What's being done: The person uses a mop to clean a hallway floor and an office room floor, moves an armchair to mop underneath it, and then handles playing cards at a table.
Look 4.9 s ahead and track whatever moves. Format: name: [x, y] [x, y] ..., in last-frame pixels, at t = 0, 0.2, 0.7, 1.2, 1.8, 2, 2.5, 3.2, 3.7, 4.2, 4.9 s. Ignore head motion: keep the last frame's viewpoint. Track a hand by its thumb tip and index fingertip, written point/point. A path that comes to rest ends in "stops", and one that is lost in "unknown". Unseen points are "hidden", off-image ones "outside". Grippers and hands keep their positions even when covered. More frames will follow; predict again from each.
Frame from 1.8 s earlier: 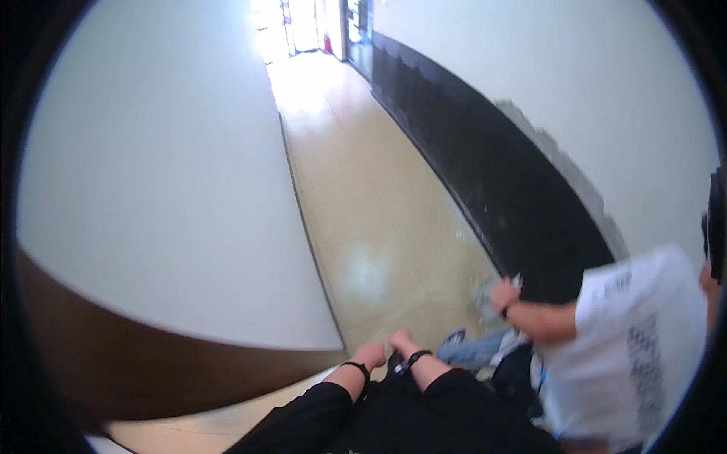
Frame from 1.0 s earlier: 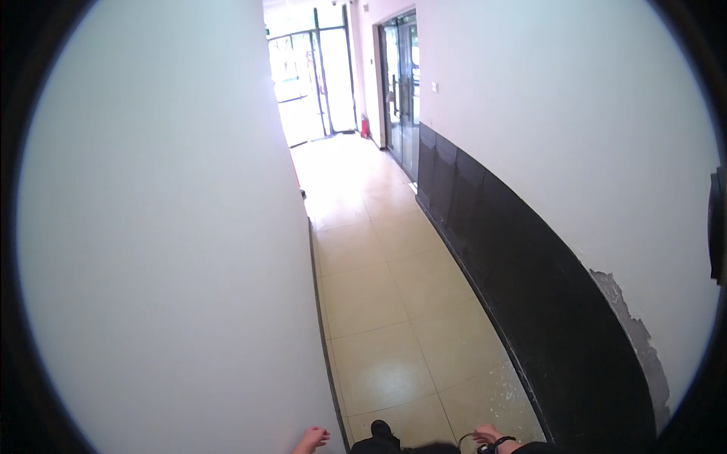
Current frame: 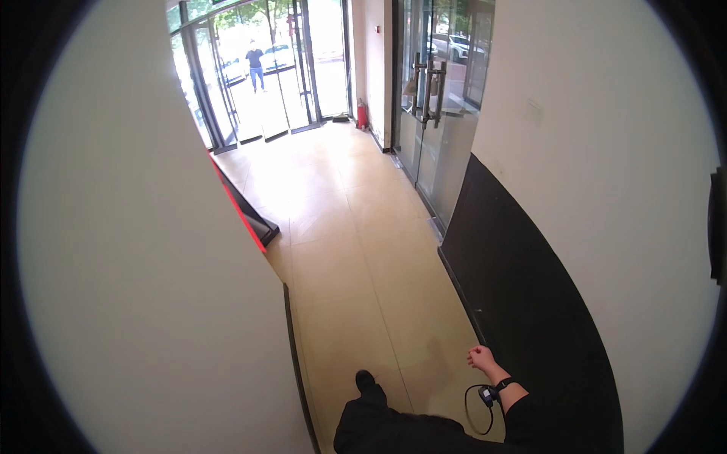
white broom with metal handle: [344, 96] [344, 96] [344, 96] [344, 96] [344, 96] [344, 96] [344, 96] [340, 91] [338, 104] [338, 106] [312, 107]
left hand: outside [310, 376]/[310, 379] [300, 261]/[299, 262] [304, 190]/[305, 193] [305, 153]/[305, 155] [308, 153]/[309, 155] [291, 115]/[290, 116] [324, 93]/[325, 94] [333, 105]/[334, 107] [338, 111]/[339, 112] [373, 112]/[374, 114]
right hand: [472, 353]/[470, 355] [458, 363]/[456, 366] [437, 271]/[437, 274] [410, 180]/[410, 181] [386, 129]/[386, 130] [369, 106]/[369, 108] [353, 87]/[354, 89] [343, 83]/[343, 85] [344, 95]/[343, 97] [341, 97]/[341, 100] [312, 97]/[315, 98]

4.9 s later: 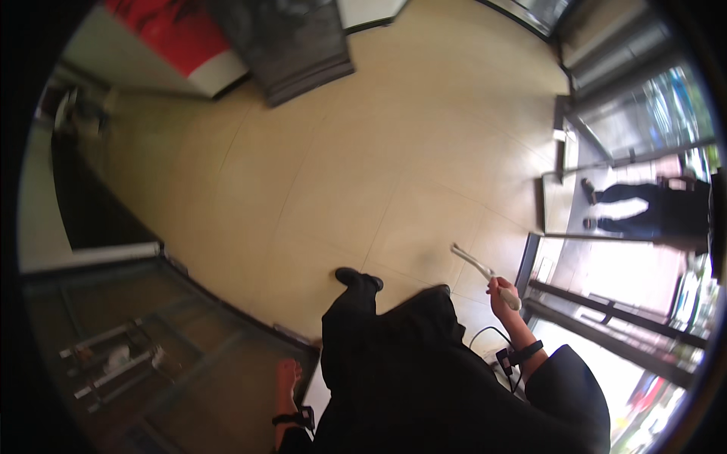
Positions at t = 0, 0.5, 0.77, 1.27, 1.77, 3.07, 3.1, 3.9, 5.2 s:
white broom with metal handle: [483, 269] [336, 131] [249, 125] [153, 116] [136, 121] [76, 106] [74, 109] [84, 104] [150, 35]
left hand: [293, 362]/[294, 361] [227, 288]/[228, 288] [203, 295]/[208, 297] [166, 261]/[169, 262] [144, 255]/[146, 255] [86, 253]/[90, 255] [86, 255]/[90, 257] [74, 136]/[77, 139] [96, 69]/[97, 71]
right hand: [494, 279]/[491, 287] [365, 81]/[364, 92] [244, 63]/[243, 66] [136, 84]/[136, 88] [117, 96]/[118, 100] [53, 101]/[54, 104] unknown

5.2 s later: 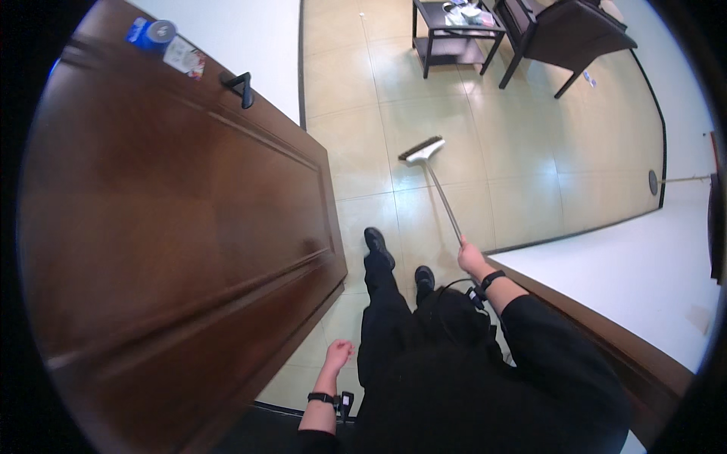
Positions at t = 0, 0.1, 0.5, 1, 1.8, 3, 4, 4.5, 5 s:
white broom with metal handle: [444, 201] [447, 204] [472, 175] [506, 169] [596, 183] [668, 165] [671, 91] [658, 58] [628, 14]
left hand: [349, 344]/[350, 344] [338, 319]/[340, 319] [327, 289]/[329, 290] [340, 204]/[340, 206] [476, 67]/[473, 71] [620, 94]/[618, 96] [638, 64]/[638, 67] [643, 31]/[640, 31] [629, 38]/[629, 41]
right hand: [463, 250]/[462, 240] [466, 244]/[463, 236] [481, 232]/[486, 219] [521, 230]/[524, 217] [586, 220]/[586, 226] [672, 181]/[672, 183] [679, 108]/[678, 108] [666, 70]/[665, 71] [640, 26]/[640, 27]

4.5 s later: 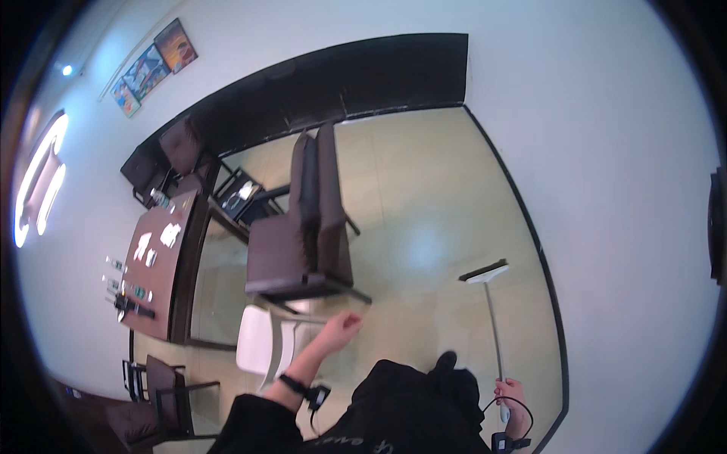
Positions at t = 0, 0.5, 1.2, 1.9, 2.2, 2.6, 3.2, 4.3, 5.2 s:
white broom with metal handle: [495, 329] [442, 185] [351, 111] [285, 119] [253, 137] [243, 156] [280, 145] [283, 151] [304, 118]
left hand: [359, 326]/[356, 323] [380, 314]/[380, 320] [373, 172]/[376, 180] [329, 159]/[331, 160] [362, 137]/[365, 135] [358, 95]/[361, 96] [354, 121]/[358, 123] [374, 163]/[378, 166] [420, 159]/[423, 163]
right hand: [499, 379]/[497, 380] [477, 207]/[477, 210] [374, 107]/[380, 106] [305, 107]/[309, 106] [266, 130]/[269, 129] [254, 149]/[257, 151] [299, 123]/[299, 128] [299, 143]/[302, 145] [324, 110]/[325, 114]

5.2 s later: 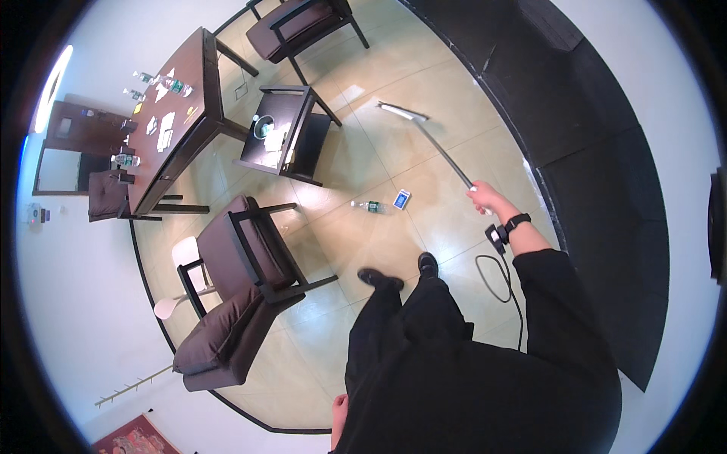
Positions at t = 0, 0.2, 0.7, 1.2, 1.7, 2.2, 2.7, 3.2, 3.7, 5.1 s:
white broom with metal handle: [443, 152] [444, 165] [424, 290] [422, 286] [373, 213] [399, 306] [457, 226] [444, 164] [448, 291] [424, 290]
clear plastic bottle with green label: [370, 207] [370, 207] [362, 218] [342, 226] [342, 226] [355, 279] [365, 299] stops
blue and white playing card box: [402, 200] [402, 200] [391, 232] [379, 306] stops
left hand: [347, 400]/[348, 398] [349, 422]/[349, 421] [348, 434]/[352, 433] [334, 420]/[336, 418] [383, 453]/[384, 453] [350, 420]/[353, 417] [359, 431]/[360, 429] [383, 451]/[386, 451] [345, 414]/[348, 413] [209, 411]/[195, 404]
right hand: [469, 191]/[469, 189] [452, 196]/[454, 195] [446, 323]/[445, 316] [448, 323]/[451, 312] [396, 236]/[396, 231] [432, 329]/[430, 319] [478, 259]/[479, 251] [451, 198]/[451, 197] [465, 326]/[464, 323] [449, 320]/[450, 323]

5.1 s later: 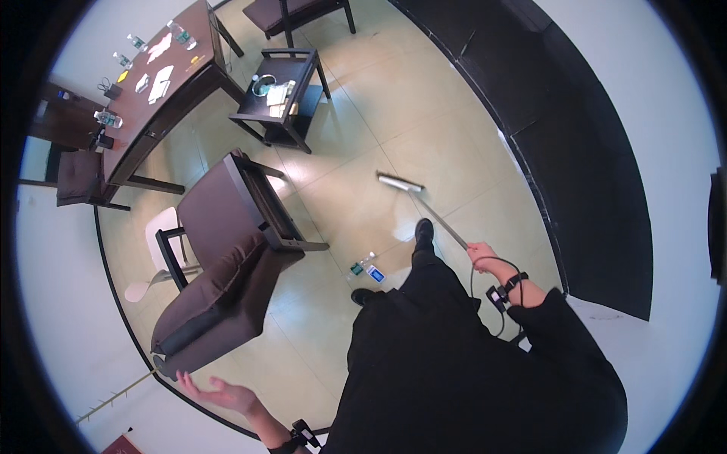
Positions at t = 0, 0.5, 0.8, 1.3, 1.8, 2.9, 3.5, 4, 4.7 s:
white broom with metal handle: [441, 221] [379, 196] [324, 190] [335, 190] [423, 179] [368, 259] [323, 208] [404, 298] [403, 330]
blue-backed playing card: hidden hidden hidden hidden hidden [363, 230] [363, 230] [370, 282] hidden
left hand: [211, 379]/[188, 374] [226, 325]/[206, 322] [213, 344]/[192, 349] [215, 346]/[199, 351] [220, 334]/[205, 339] [242, 332]/[230, 321] [242, 328]/[230, 316] [243, 328]/[233, 317] [240, 357]/[230, 351]
right hand: [469, 247]/[469, 253] [424, 226]/[417, 219] [354, 205]/[350, 204] [369, 192]/[366, 194] [478, 182]/[468, 182] [401, 291]/[402, 285] [347, 244]/[347, 243] [441, 330]/[439, 322] [422, 360]/[420, 355]

